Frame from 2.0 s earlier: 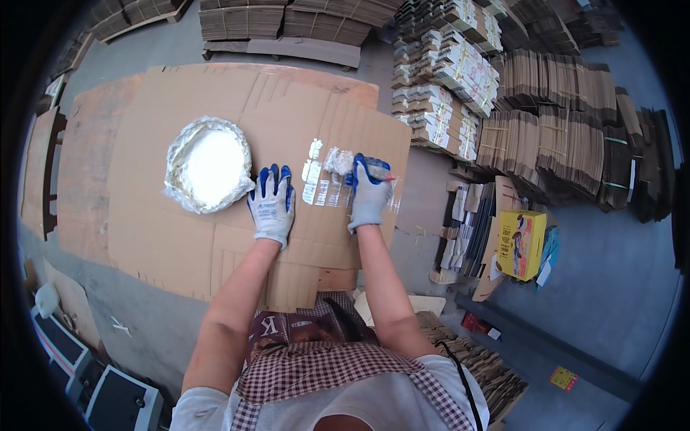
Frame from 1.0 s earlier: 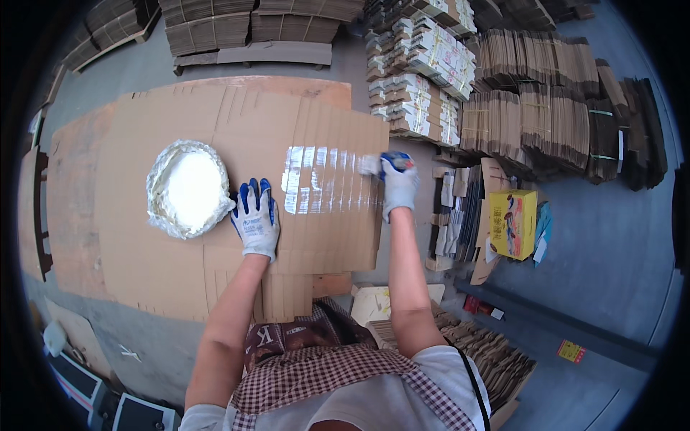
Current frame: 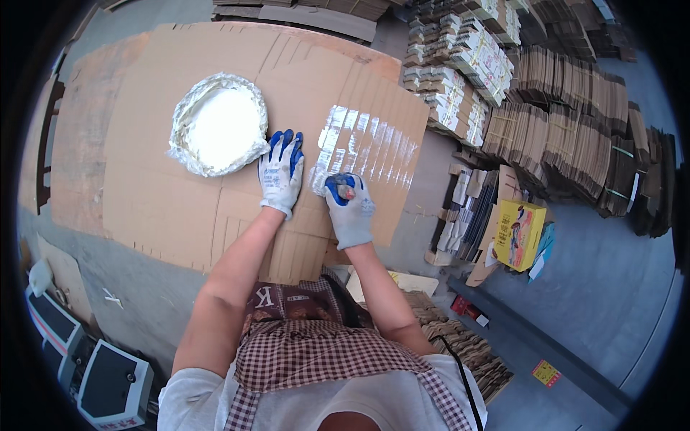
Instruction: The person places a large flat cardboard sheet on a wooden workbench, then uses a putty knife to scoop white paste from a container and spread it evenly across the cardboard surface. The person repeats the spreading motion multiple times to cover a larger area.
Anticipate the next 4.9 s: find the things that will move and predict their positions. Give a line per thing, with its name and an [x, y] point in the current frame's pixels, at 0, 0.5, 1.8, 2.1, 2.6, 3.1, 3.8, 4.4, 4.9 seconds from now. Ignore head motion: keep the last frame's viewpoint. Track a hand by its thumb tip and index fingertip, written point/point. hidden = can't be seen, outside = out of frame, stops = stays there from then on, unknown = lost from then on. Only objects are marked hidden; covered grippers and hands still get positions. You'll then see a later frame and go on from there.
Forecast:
glue brush with red-tipped handle: [335, 186] [330, 201] [339, 154] [344, 135] [350, 115] [357, 112] [327, 180] [330, 206] [326, 207]
right hand: [324, 189]/[339, 177] [325, 205]/[340, 191] [329, 160]/[341, 144] [338, 144]/[346, 129] [343, 122]/[352, 112] [345, 120]/[357, 109] [318, 189]/[328, 172] [316, 213]/[325, 195] [326, 214]/[336, 198]

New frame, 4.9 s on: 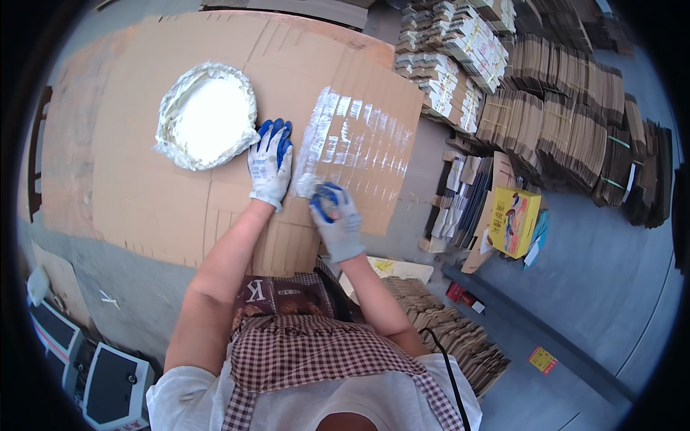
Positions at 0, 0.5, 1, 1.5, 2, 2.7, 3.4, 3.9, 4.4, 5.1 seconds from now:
glue brush with red-tipped handle: [319, 197] [349, 207] [350, 211] [394, 215] [377, 176] [326, 147] [379, 139] [378, 125] [361, 111] [421, 136]
right hand: [319, 204]/[330, 188] [351, 214]/[365, 201] [345, 216]/[362, 206] [386, 216]/[398, 214] [364, 176]/[376, 170] [329, 164]/[335, 144] [368, 142]/[379, 128] [364, 125]/[380, 117] [353, 107]/[370, 108] [416, 128]/[430, 134]

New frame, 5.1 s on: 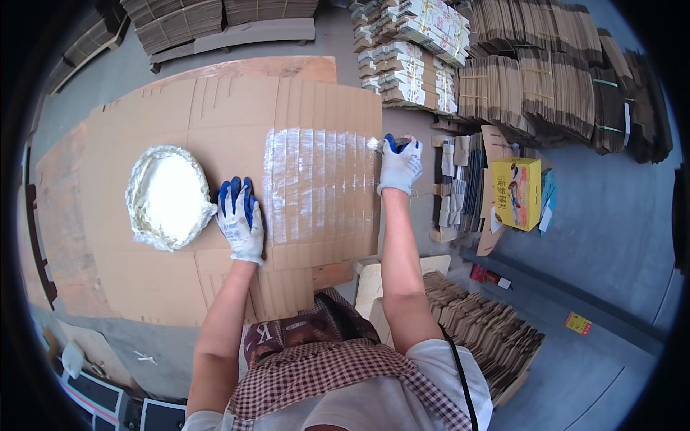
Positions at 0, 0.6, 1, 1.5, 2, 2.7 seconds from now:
glue brush with red-tipped handle: [388, 144] [359, 157] [347, 190] [384, 197] [366, 184] [382, 149]
right hand: [381, 138]/[398, 140] [359, 157]/[374, 151] [352, 202]/[353, 185] [371, 206]/[375, 191] [370, 191]/[368, 176] [377, 155]/[385, 142]

